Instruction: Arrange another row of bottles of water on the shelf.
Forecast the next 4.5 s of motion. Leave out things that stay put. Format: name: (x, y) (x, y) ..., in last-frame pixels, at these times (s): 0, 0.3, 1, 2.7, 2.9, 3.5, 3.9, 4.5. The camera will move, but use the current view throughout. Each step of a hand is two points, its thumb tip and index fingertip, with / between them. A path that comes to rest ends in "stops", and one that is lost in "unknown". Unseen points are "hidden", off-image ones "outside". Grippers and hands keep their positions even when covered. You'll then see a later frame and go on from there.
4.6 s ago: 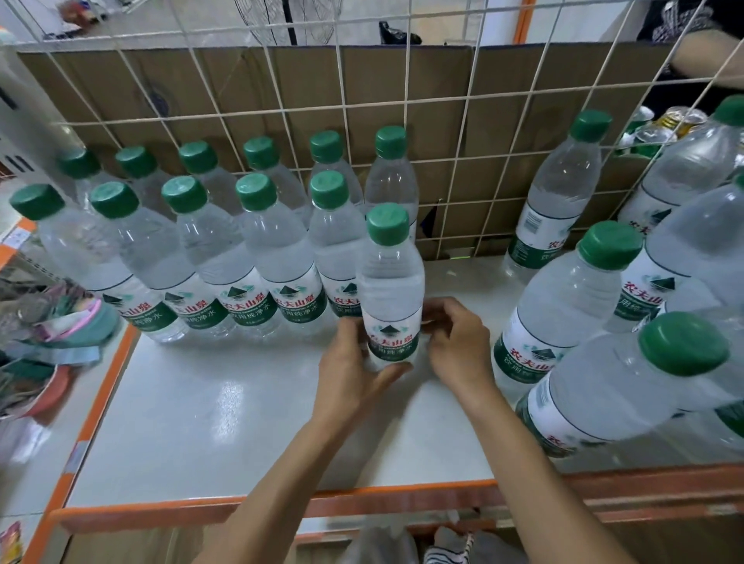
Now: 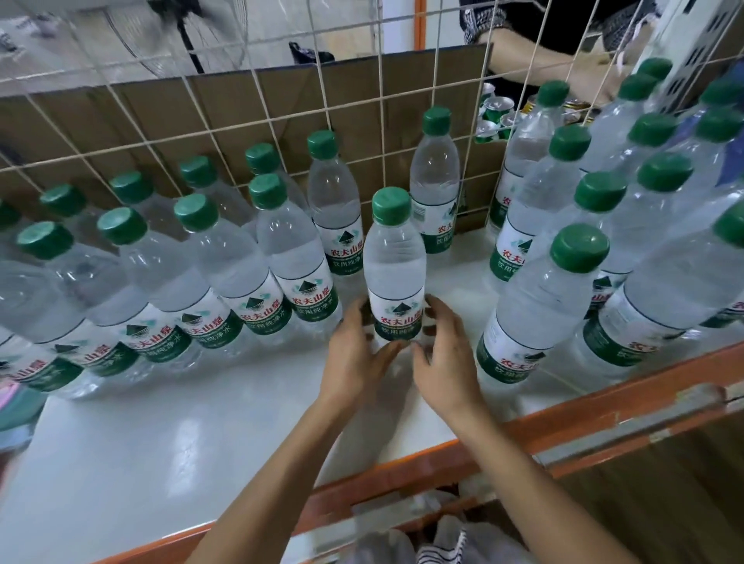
green-capped water bottle: (395, 270) (379, 257) (356, 238) (290, 244) stops
green-capped water bottle: (435, 186) (435, 186) (435, 186) (435, 186) (436, 202) (393, 195) (389, 195) (331, 157)
right hand: (414, 344)/(422, 300) (381, 330)/(397, 283) (363, 309)/(380, 268) unknown

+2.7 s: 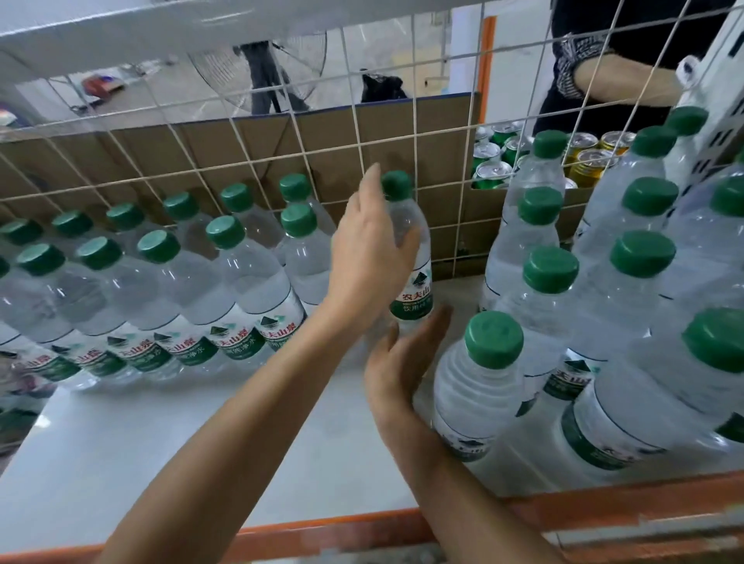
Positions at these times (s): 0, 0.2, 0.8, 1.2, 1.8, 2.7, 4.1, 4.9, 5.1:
green-capped water bottle: (409, 250) (404, 250) (362, 237) (355, 236) (300, 200) stops
green-capped water bottle: (477, 390) (477, 390) (477, 390) (477, 390) (477, 390) (418, 335) (382, 308) (259, 271) (259, 271)
green-capped water bottle: (537, 320) (537, 320) (537, 320) (537, 320) (537, 320) (537, 320) (537, 320) (442, 324) (435, 285)
left hand: (414, 225)/(372, 160) (411, 194)/(395, 156) (342, 179)/(355, 164) (363, 181)/(352, 161) (417, 190)/(405, 178) (452, 295)/(446, 259) (459, 245)/(450, 185) (499, 268)/(446, 238) (464, 227)/(436, 198)

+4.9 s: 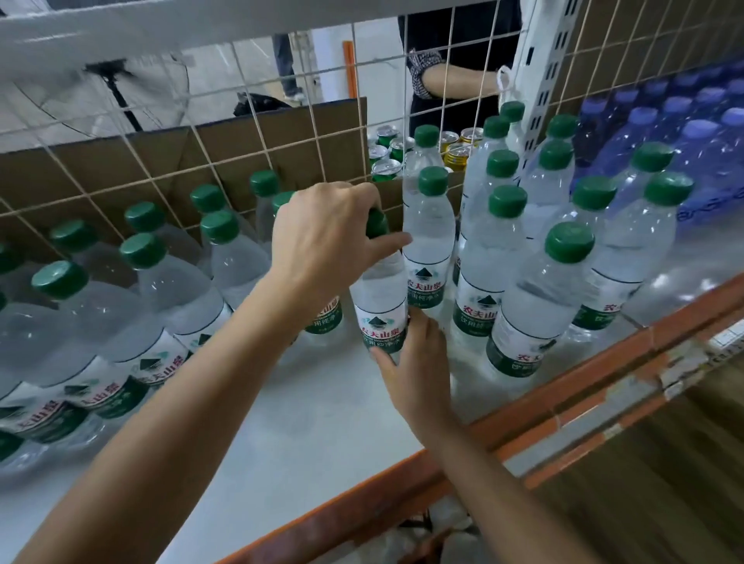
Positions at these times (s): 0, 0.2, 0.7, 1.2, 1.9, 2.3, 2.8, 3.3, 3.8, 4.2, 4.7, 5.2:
green-capped water bottle: (380, 291) (366, 262) (339, 229) (341, 223) (228, 211) stops
green-capped water bottle: (428, 242) (428, 242) (428, 242) (428, 242) (425, 219) (366, 242) (372, 232) (328, 209) stops
green-capped water bottle: (421, 165) (421, 165) (421, 165) (421, 165) (421, 165) (421, 165) (421, 165) (421, 165) (415, 199) (371, 212) (353, 180) (353, 180)
green-capped water bottle: (491, 262) (491, 262) (491, 262) (491, 262) (491, 262) (491, 262) (491, 262) (491, 262) (491, 262) (491, 262) (491, 262) (456, 249)
left hand: (415, 230)/(367, 217) (379, 206)/(350, 187) (343, 187)/(314, 169) (331, 175)/(322, 150) (429, 191)/(410, 166) (376, 190)/(339, 184) (377, 192)/(334, 182) (440, 154)/(417, 113) (426, 147)/(414, 118) (390, 150)/(374, 139) (507, 173)/(488, 183) (474, 205)/(448, 188)
right hand: (369, 353)/(406, 312) (367, 325)/(395, 281) (348, 286)/(355, 249) (346, 283)/(357, 252) (400, 318)/(415, 289) (366, 308)/(376, 271) (366, 310)/(369, 266) (397, 276)/(435, 246) (400, 256)/(432, 236) (379, 269)/(391, 237) (386, 304)/(396, 272) (395, 313)/(387, 300)

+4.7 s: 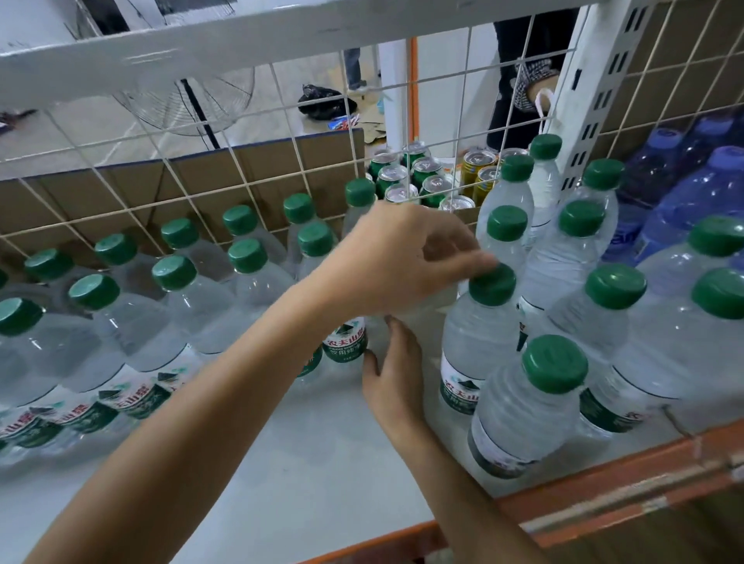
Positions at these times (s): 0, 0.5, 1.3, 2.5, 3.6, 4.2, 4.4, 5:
green-capped water bottle: (477, 343) (435, 319) (388, 283) (384, 292) stops
green-capped water bottle: (502, 247) (502, 247) (502, 247) (488, 299) outside outside outside outside
left hand: (494, 248)/(478, 250) (455, 278)/(433, 248) (415, 235)/(369, 205) (501, 272)/(475, 234) outside outside outside outside
right hand: (369, 353)/(386, 317) (372, 371)/(367, 352) (393, 341)/(412, 306) (398, 387)/(404, 359) (71, 536)/(90, 475) outside outside outside

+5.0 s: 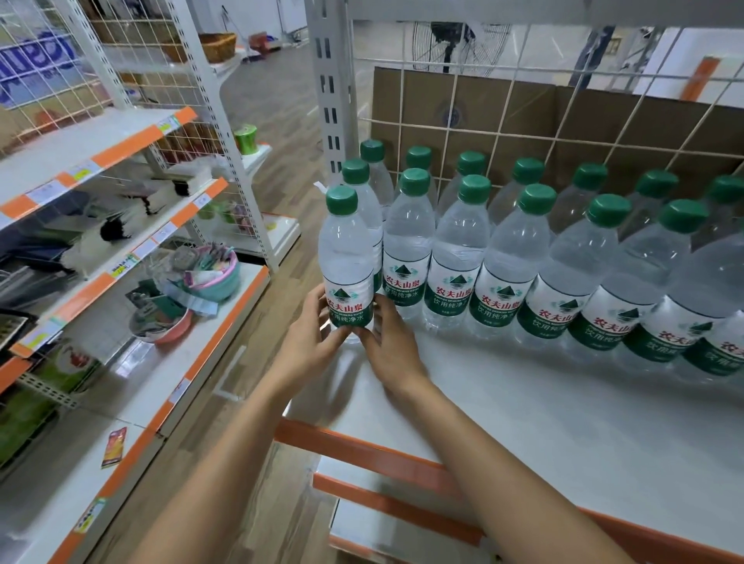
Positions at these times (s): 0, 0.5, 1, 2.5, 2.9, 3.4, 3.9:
green-capped water bottle: outside outside outside (467, 310) (400, 276) stops
left hand: (354, 326)/(339, 285) (464, 369)/(471, 340) outside (386, 364)/(359, 346) (365, 326)/(330, 284) (358, 324)/(326, 286) (440, 354)/(439, 331)
right hand: (348, 325)/(364, 294) (491, 382)/(491, 352) outside (443, 368)/(473, 325) (386, 333)/(422, 297) (381, 330)/(422, 304) (464, 362)/(479, 330)

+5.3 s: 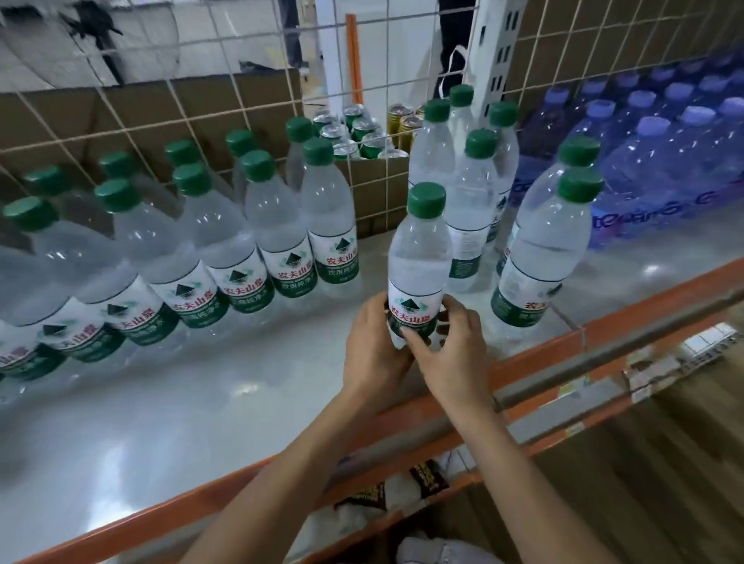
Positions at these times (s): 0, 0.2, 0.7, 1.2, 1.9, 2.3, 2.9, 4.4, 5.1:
green-capped water bottle: (417, 267) (332, 287) (50, 346) outside outside outside outside outside outside
green-capped water bottle: (544, 254) (544, 254) (544, 254) (544, 254) (544, 254) (544, 254) (544, 254) (185, 325) outside
left hand: (414, 336)/(396, 292) (346, 357)/(323, 311) (15, 460)/outside outside outside outside (308, 340)/(309, 319) (225, 394)/(212, 354) outside
right hand: (400, 329)/(436, 295) (329, 350)/(363, 311) (108, 409)/(143, 352) outside outside outside (333, 357)/(344, 336) (209, 392)/(227, 333) (2, 437)/(42, 363)

